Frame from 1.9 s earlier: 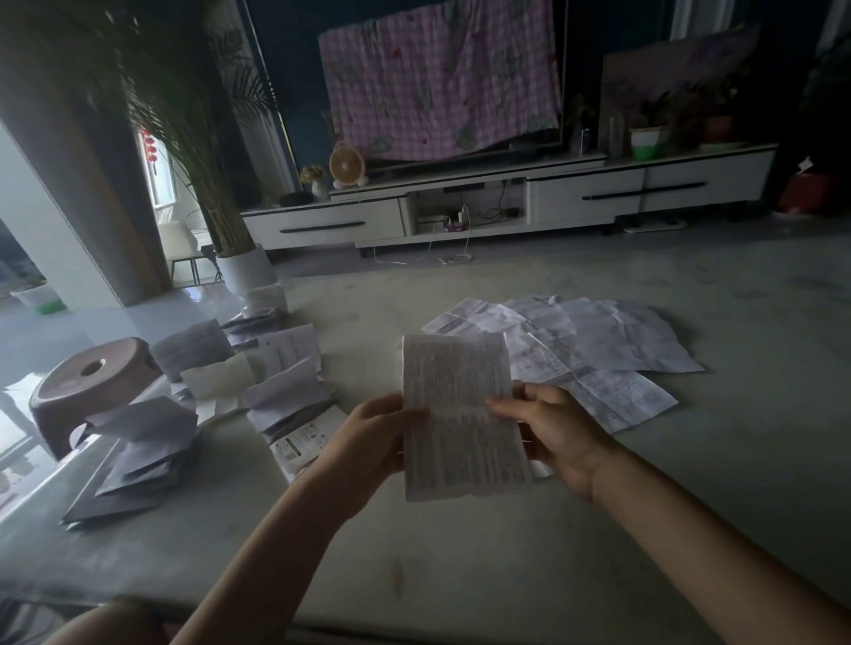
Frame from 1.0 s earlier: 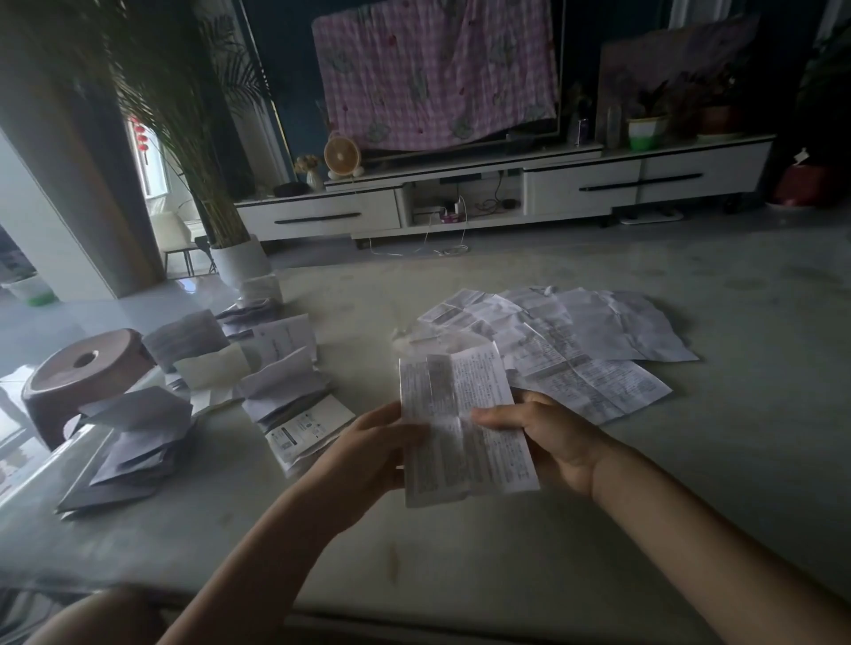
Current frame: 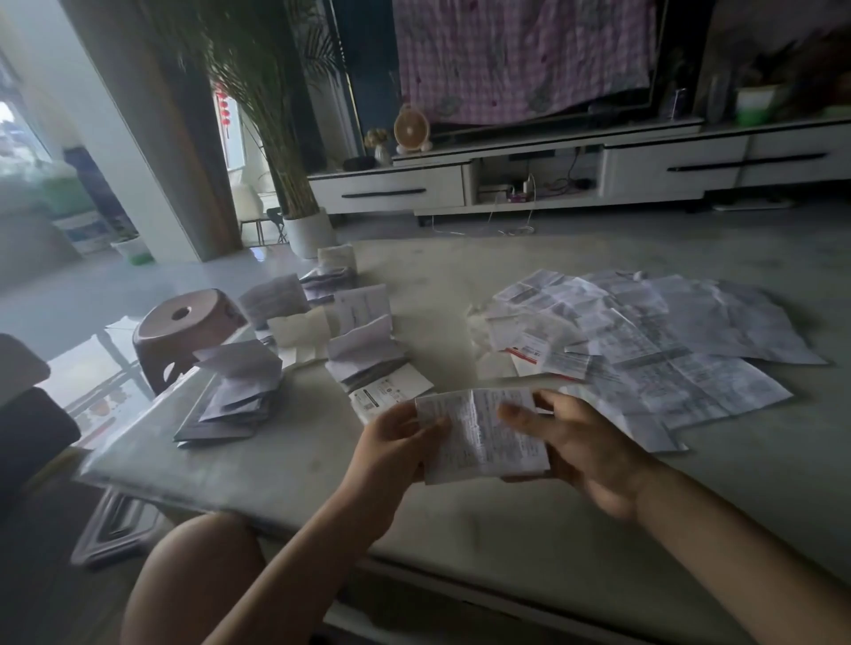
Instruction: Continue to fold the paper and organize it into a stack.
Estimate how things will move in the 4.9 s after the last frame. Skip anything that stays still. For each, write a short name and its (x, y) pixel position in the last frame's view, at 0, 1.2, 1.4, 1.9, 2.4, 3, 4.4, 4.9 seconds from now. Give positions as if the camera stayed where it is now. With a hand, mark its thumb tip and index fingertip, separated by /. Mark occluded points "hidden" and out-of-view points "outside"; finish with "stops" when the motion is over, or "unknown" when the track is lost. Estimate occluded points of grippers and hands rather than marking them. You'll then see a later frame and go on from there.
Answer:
densely printed white leaflet: (483, 434) (391, 389) (399, 394) (404, 408) (404, 403) stops
white leaflet with blank back: (739, 322) (739, 322) (739, 322) (739, 322) (739, 322) (739, 322) (647, 346) (650, 347)
left hand: (447, 422)/(457, 412) (371, 383)/(360, 375) (375, 404)/(371, 386) (382, 415)/(387, 416) (404, 398)/(423, 376) (602, 361)/(613, 345) (622, 297)/(664, 306) (617, 287)/(646, 318)
right hand: (496, 406)/(484, 405) (409, 361)/(415, 358) (419, 383)/(419, 380) (402, 381)/(385, 372) (562, 390)/(544, 385) (666, 378)/(667, 346) (652, 316)/(635, 323) (678, 329)/(675, 324)

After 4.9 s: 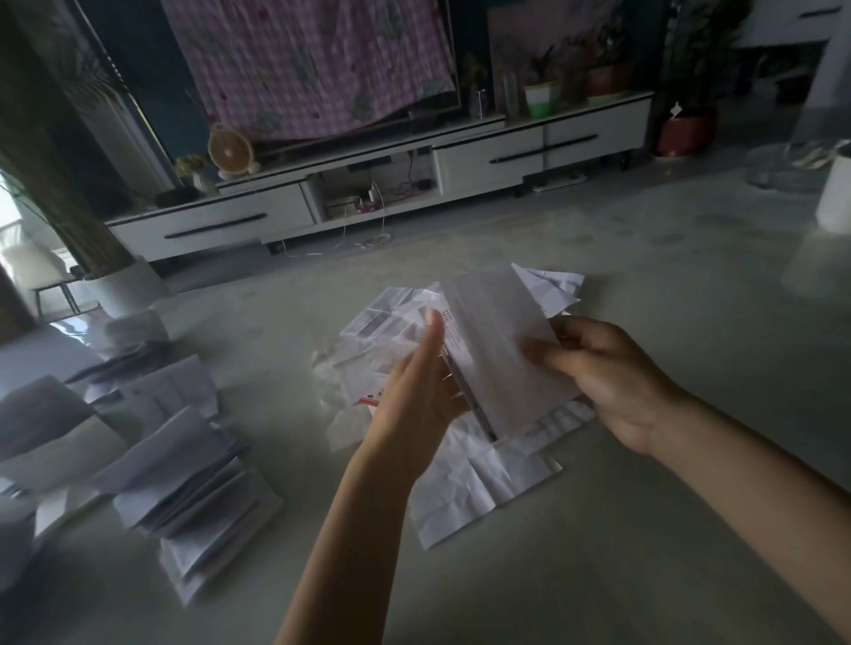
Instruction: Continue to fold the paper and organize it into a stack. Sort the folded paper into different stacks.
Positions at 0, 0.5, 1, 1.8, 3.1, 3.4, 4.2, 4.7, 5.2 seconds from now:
white leaflet with blank back: (505, 348) (518, 361) (510, 377) (518, 392) (647, 375) stops
creased leaflet with small print: (558, 423) (558, 423) (558, 423) (558, 423) (558, 423) (558, 423) (509, 390) (492, 373) (490, 366)
left hand: (443, 315)/(486, 334) (491, 371)/(503, 360) (472, 342)/(491, 358) (482, 351)/(499, 384) (439, 363)/(450, 346) (453, 379)/(455, 355) (468, 345)/(442, 318) (470, 360)/(475, 350) (475, 373)/(480, 364)
right hand: (517, 341)/(513, 338) (520, 345)/(522, 349) (556, 372)/(534, 375) (512, 353)/(529, 363) (651, 307)/(628, 294) (525, 388)/(503, 330) (509, 336)/(500, 341) (498, 326)/(497, 329) (504, 352)/(492, 347)

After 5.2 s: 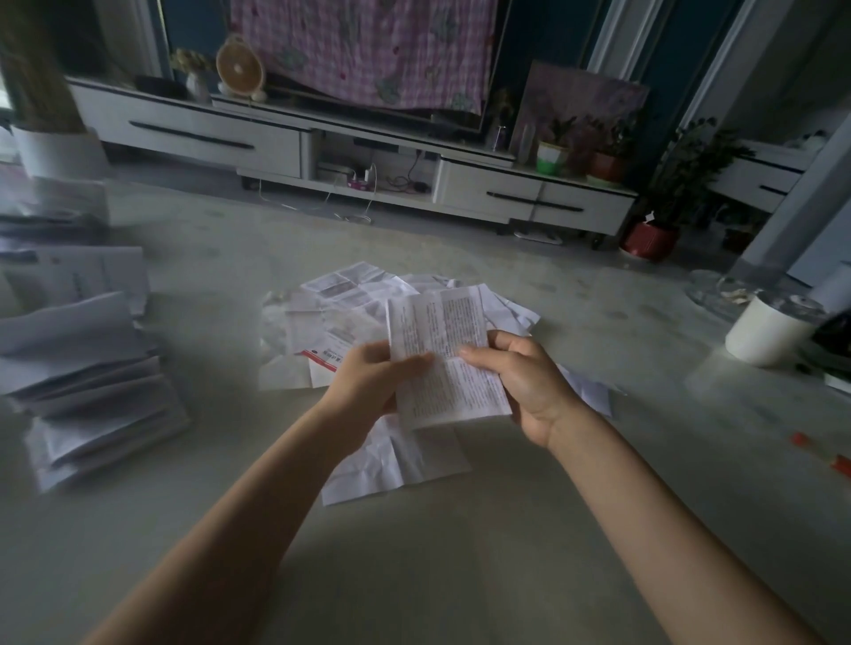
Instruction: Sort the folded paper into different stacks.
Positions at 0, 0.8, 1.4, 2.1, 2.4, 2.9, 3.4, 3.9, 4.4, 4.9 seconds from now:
creased leaflet with small print: (447, 356) (446, 363) (596, 380) (581, 353) (573, 338) stops
leaflet with bold title and dark stripe: (441, 321) (441, 321) (441, 321) (441, 321) (441, 321) (394, 298) (331, 218) (383, 251) (441, 211) (381, 283)
large leaflet with red logo: hidden hidden hidden hidden hidden (396, 311) (379, 272) (399, 311) (367, 361) (282, 391)
left hand: (428, 361)/(434, 355) (422, 361)/(429, 345) (436, 367)/(448, 356) (382, 342)/(399, 312) (364, 336)/(378, 310) (365, 323)/(372, 299) (368, 285)/(343, 282) (365, 268)/(390, 279) (336, 316)/(290, 283) (367, 289)/(374, 275)
right hand: (459, 352)/(450, 344) (467, 362)/(474, 359) (595, 380)/(609, 362) (570, 361)/(545, 355) (418, 353)/(421, 329) (390, 337)/(406, 321) (431, 287)/(412, 271) (446, 333)/(429, 314) (512, 258)/(494, 245) (457, 323)/(439, 312)

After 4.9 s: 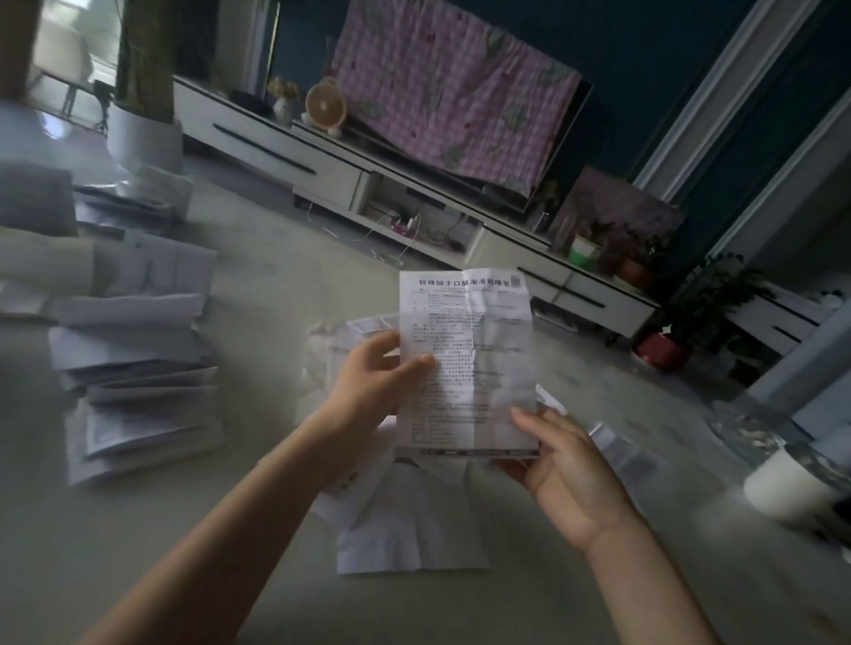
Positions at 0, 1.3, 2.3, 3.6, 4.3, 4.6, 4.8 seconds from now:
creased leaflet with small print: (622, 455) (622, 455) (622, 455) (622, 455) (622, 455) (628, 479) (627, 481)
leaflet with bold title and dark stripe: (467, 364) (467, 507) (491, 418) (485, 461) (679, 452) (658, 456) (665, 462)
left hand: (431, 355)/(440, 342) (444, 407)/(478, 418) (460, 422)/(484, 412) (479, 434)/(491, 437) (616, 414)/(611, 406) (593, 487)/(587, 491) (620, 516)/(602, 463)
right hand: (511, 412)/(489, 393) (493, 471)/(482, 443) (513, 436)/(493, 419) (497, 428)/(497, 432) (703, 458)/(708, 461) (672, 453)/(682, 462) (677, 462)/(686, 465)

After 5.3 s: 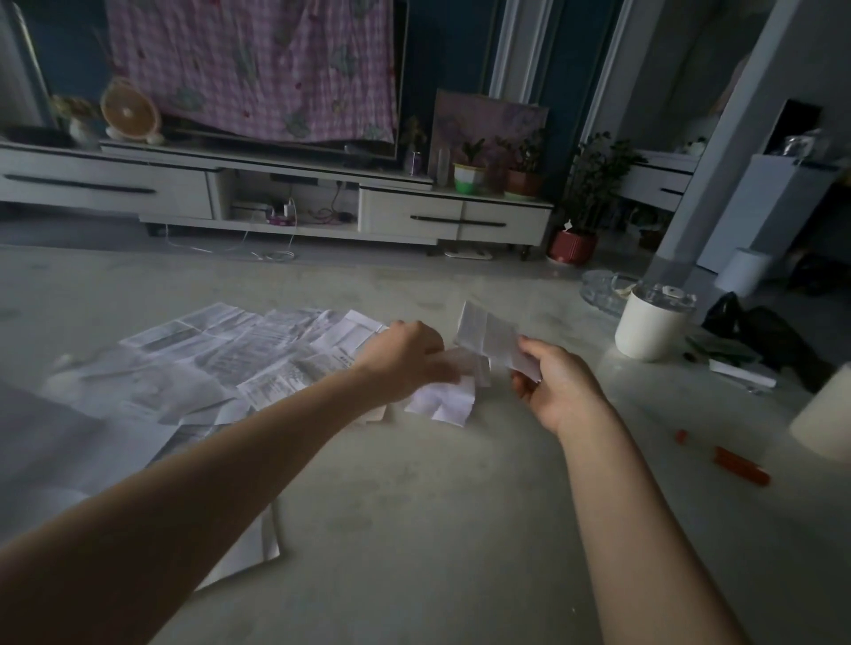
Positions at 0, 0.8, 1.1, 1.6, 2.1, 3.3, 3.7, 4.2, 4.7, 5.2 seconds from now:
white leaflet with blank back: (444, 403) (444, 403) (441, 448) (431, 408) (422, 404) (415, 439) stops
creased leaflet with small print: (459, 364) (436, 419) (449, 427) (438, 400) (429, 403) (436, 426) stops
leaflet with bold title and dark stripe: (496, 340) (470, 416) (456, 413) (439, 390) (429, 399) (436, 419) stops
large leaflet with red logo: (69, 459) (69, 459) (69, 459) (69, 459) (69, 459) (69, 459) (69, 459) (145, 431) (164, 439) (141, 483)
left hand: (461, 364)/(429, 376) (426, 371)/(428, 347) (448, 436)/(435, 393) (408, 384)/(427, 385) (419, 414)/(421, 412) (398, 379)/(406, 379) (187, 466)/(139, 380) outside (33, 335)/(106, 365) (34, 442)/(77, 438)
right hand: (512, 341)/(509, 340) (469, 397)/(481, 393) (455, 421)/(472, 370) (447, 400)/(441, 401) (432, 368)/(434, 391) (517, 360)/(510, 345) (306, 378)/(288, 378) (207, 442)/(207, 400) (199, 411)/(195, 389) (229, 438)/(212, 427)

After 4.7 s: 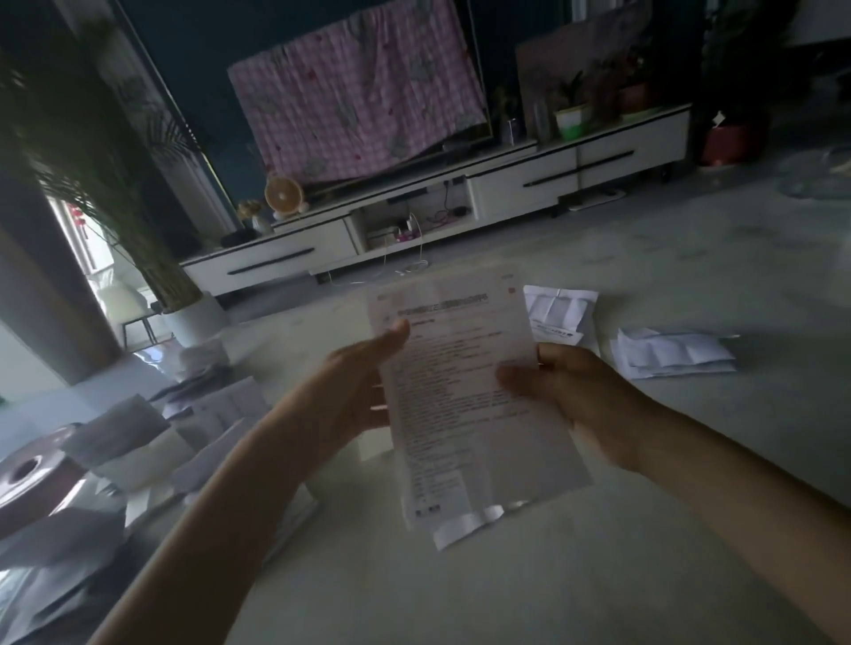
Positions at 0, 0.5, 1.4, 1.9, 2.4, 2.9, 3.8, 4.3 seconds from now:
large leaflet with red logo: (472, 399) (473, 428) (498, 397) (493, 425) (531, 378) (670, 345) (665, 314) (665, 314)
small printed paper slip: (525, 349) (525, 349) (525, 349) (525, 349) (525, 349) (525, 349) (525, 349) (542, 337)
left hand: (411, 340)/(437, 353) (412, 408)/(439, 400) (458, 401)/(472, 396) (463, 395)/(478, 400) (495, 366)/(503, 359) (615, 350)/(613, 332) (577, 325)/(579, 300) (533, 352)/(524, 354)
right hand: (493, 375)/(478, 363) (513, 392)/(507, 383) (506, 388)/(494, 377) (524, 385)/(502, 401) (543, 351)/(552, 348) (705, 330)/(711, 323) (697, 287)/(673, 270) (650, 306)/(621, 305)

